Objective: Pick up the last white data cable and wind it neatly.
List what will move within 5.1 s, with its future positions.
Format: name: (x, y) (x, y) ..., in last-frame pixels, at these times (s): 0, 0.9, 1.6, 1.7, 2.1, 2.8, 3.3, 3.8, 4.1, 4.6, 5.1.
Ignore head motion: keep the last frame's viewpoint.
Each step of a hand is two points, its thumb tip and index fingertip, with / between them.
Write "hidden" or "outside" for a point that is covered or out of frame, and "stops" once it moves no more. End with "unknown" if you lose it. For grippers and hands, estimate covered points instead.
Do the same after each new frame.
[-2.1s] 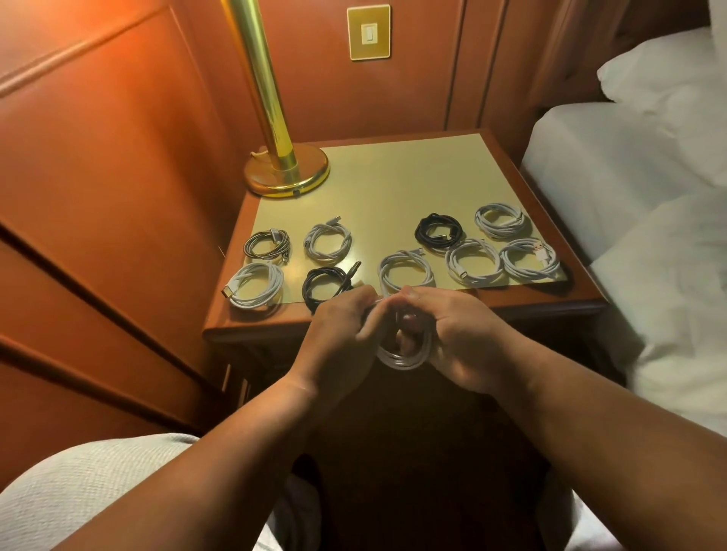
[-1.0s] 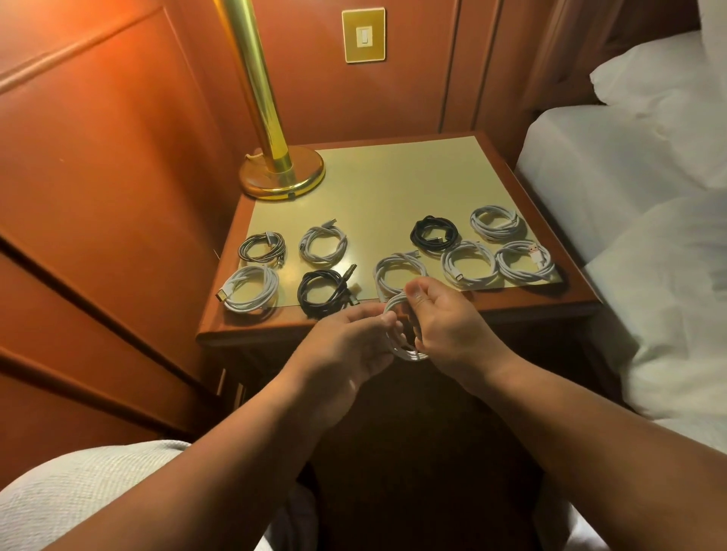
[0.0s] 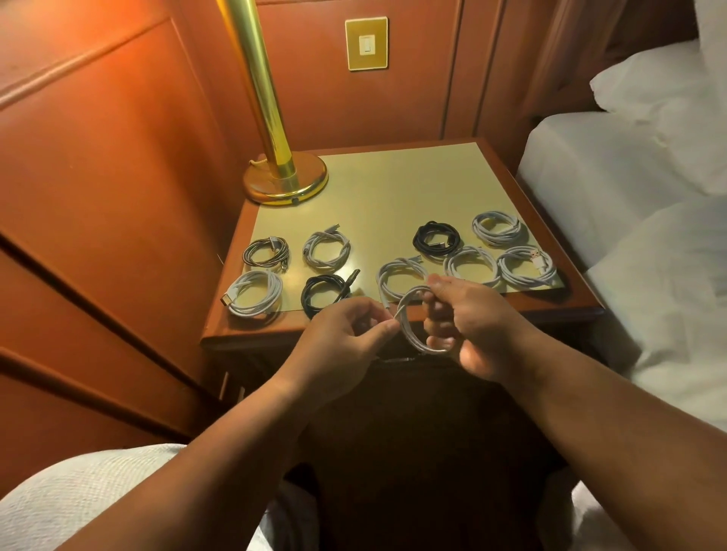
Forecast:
white data cable: (424, 319) (404, 316) (412, 308) (411, 310) (400, 326) (405, 294) (395, 234) (383, 236) stops
left hand: (400, 319)/(398, 323) (402, 342)/(392, 286) (410, 320)/(391, 302) (405, 325)/(380, 297) (385, 339)/(392, 305) (370, 302)/(376, 280) (378, 234)/(377, 224) (366, 228)/(371, 226) (389, 229)/(369, 238) (381, 257)/(371, 256) (325, 375)/(321, 311)
right hand: (431, 276)/(426, 297) (430, 282)/(410, 303) (450, 294)/(420, 300) (449, 294)/(417, 300) (421, 294)/(392, 321) (432, 286)/(436, 309) (409, 219)/(414, 235) (397, 222)/(405, 217) (414, 227)/(414, 232) (434, 271)/(437, 274) (446, 420)/(432, 364)

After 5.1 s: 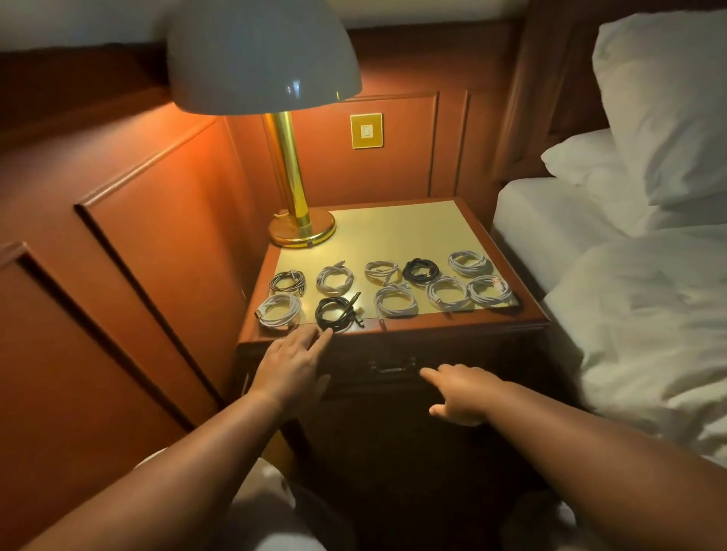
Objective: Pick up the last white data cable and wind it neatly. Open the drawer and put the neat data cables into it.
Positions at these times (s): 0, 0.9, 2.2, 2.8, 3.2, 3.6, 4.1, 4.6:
wooden nightstand drawer: (392, 365) (395, 368) (402, 419) (404, 456) (405, 458) (408, 469) (411, 492) (411, 494)
left hand: (334, 371)/(332, 321) (345, 385)/(326, 321) (328, 413)/(315, 381) (302, 389)/(272, 364) (292, 394)/(276, 384) (294, 400)/(271, 375) (292, 419)/(266, 372) (304, 372)/(286, 364)
right hand: (429, 407)/(419, 367) (410, 399)/(424, 393) (460, 405)/(469, 372) (478, 377)/(510, 351) (493, 373)/(512, 364) (485, 376)/(515, 358) (489, 390)/(520, 355) (474, 360)/(491, 354)

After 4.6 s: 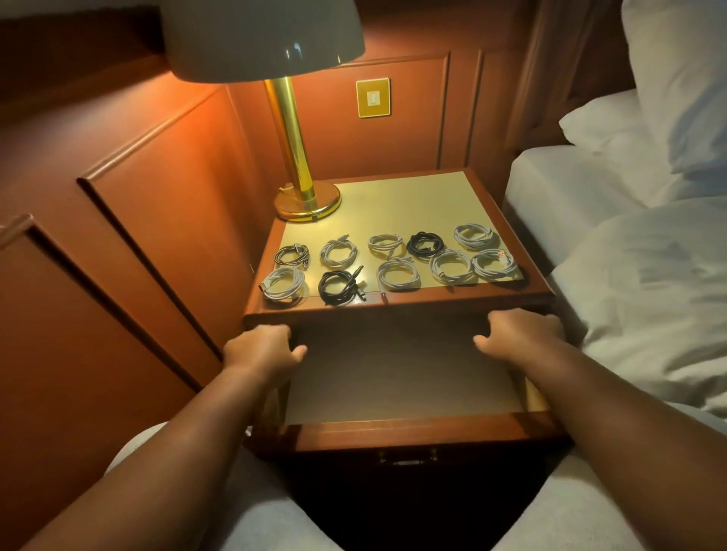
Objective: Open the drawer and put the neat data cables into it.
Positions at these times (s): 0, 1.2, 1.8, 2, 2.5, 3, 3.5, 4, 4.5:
white data cable: (283, 283) (327, 369) (322, 402) (324, 401) (316, 406) (307, 410) stops
black data cable: (338, 286) (338, 286) (338, 286) (338, 286) (338, 286) (338, 286) (339, 292) (347, 369) (350, 402)
white data cable: (399, 273) (457, 369) (482, 395) (481, 395) (483, 398) (493, 400) stops
white data cable: (452, 266) (452, 266) (452, 266) (452, 266) (452, 266) (452, 266) (443, 285) (438, 386) (443, 402)
left hand: (306, 342)/(289, 334) (330, 390)/(329, 378) (323, 407)/(323, 391) (333, 416)/(341, 383) (335, 412)/(331, 398) (338, 331)/(336, 315) (342, 302)/(333, 302) (347, 384)/(343, 379) (351, 414)/(349, 400)
right hand: (474, 332)/(492, 326) (468, 377)/(463, 373) (506, 395)/(495, 398) (482, 395)/(462, 371) (480, 392)/(483, 388) (455, 331)/(449, 320) (449, 296)/(432, 287) (451, 396)/(433, 386) (456, 406)/(430, 401)

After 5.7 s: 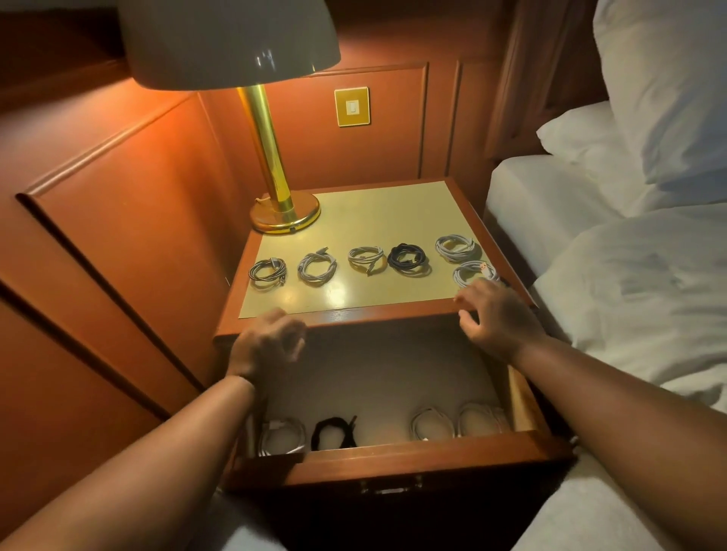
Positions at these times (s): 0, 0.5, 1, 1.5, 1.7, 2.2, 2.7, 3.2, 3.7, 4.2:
white data cable: (476, 274) (454, 289) (464, 373) (472, 367) stops
gray braided data cable: (268, 272) (270, 269) (269, 296) (309, 384) (299, 386) stops
white data cable: (317, 267) (317, 267) (317, 267) (317, 267) (317, 267) (317, 267) (317, 267) (318, 266) (316, 293) (341, 380)
white data cable: (456, 247) (456, 247) (456, 247) (456, 247) (456, 247) (456, 247) (456, 247) (454, 250) (429, 275) (428, 379)
left hand: (298, 340)/(301, 331) (278, 284)/(258, 263) (269, 305)/(265, 303) (301, 394)/(310, 382) (280, 397)/(286, 396) (283, 396)/(282, 397) (321, 312)/(324, 297) (323, 279)/(311, 276) (313, 293)/(309, 304) (343, 386)/(336, 381)
right hand: (460, 310)/(456, 295) (457, 302)/(445, 289) (458, 376)/(446, 373) (493, 384)/(486, 387) (481, 387)/(472, 385) (450, 410)/(424, 399) (442, 294)/(432, 287) (459, 259)/(451, 244) (426, 282)/(423, 281) (432, 392)/(430, 391)

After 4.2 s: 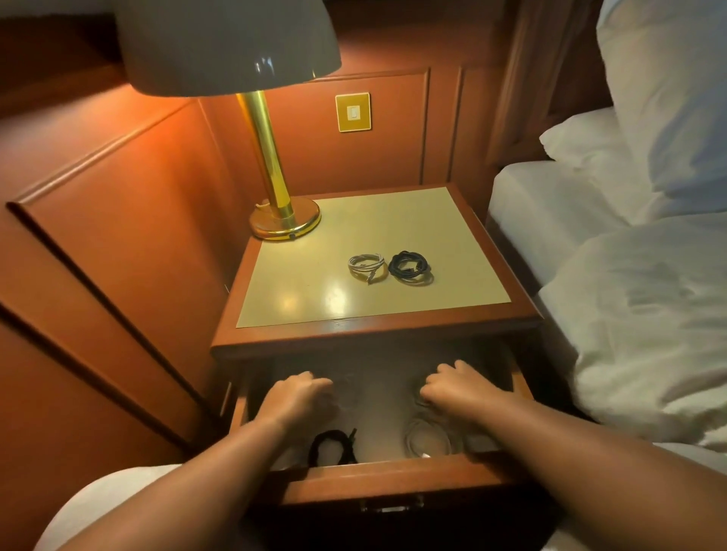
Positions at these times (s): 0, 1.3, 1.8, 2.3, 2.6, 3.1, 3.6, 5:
white data cable: (367, 265) (369, 263) (354, 278) (345, 295) (348, 300) (383, 391) (377, 390) hidden
black data cable: (409, 266) (405, 275) (380, 436) (373, 440) (376, 444) stops
left hand: (342, 400)/(335, 393) (370, 283)/(360, 255) (362, 291)/(354, 285) (354, 308)/(345, 303) (355, 315)/(346, 308) (372, 409)/(369, 397) (363, 422)/(353, 408) (340, 430)/(329, 409)
right hand: (433, 406)/(432, 405) (406, 284)/(397, 269) (396, 454)/(382, 439) (380, 434)/(365, 418) (388, 441)/(375, 430) (423, 439)/(416, 433) (425, 435)/(420, 433) (399, 419)/(388, 394)

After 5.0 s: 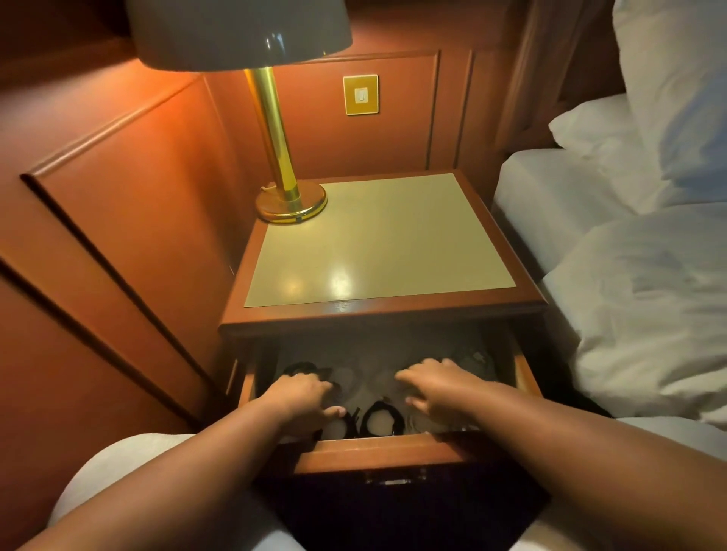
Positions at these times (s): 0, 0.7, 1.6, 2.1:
wooden nightstand drawer: (395, 477) (396, 477) (382, 347) (382, 343)
left hand: (345, 408)/(334, 388) (320, 487)/(339, 392) (326, 340)/(325, 276) (323, 335)/(319, 269)
right hand: (404, 398)/(393, 375) (474, 478)/(444, 372) (450, 331)/(424, 271) (468, 312)/(426, 269)

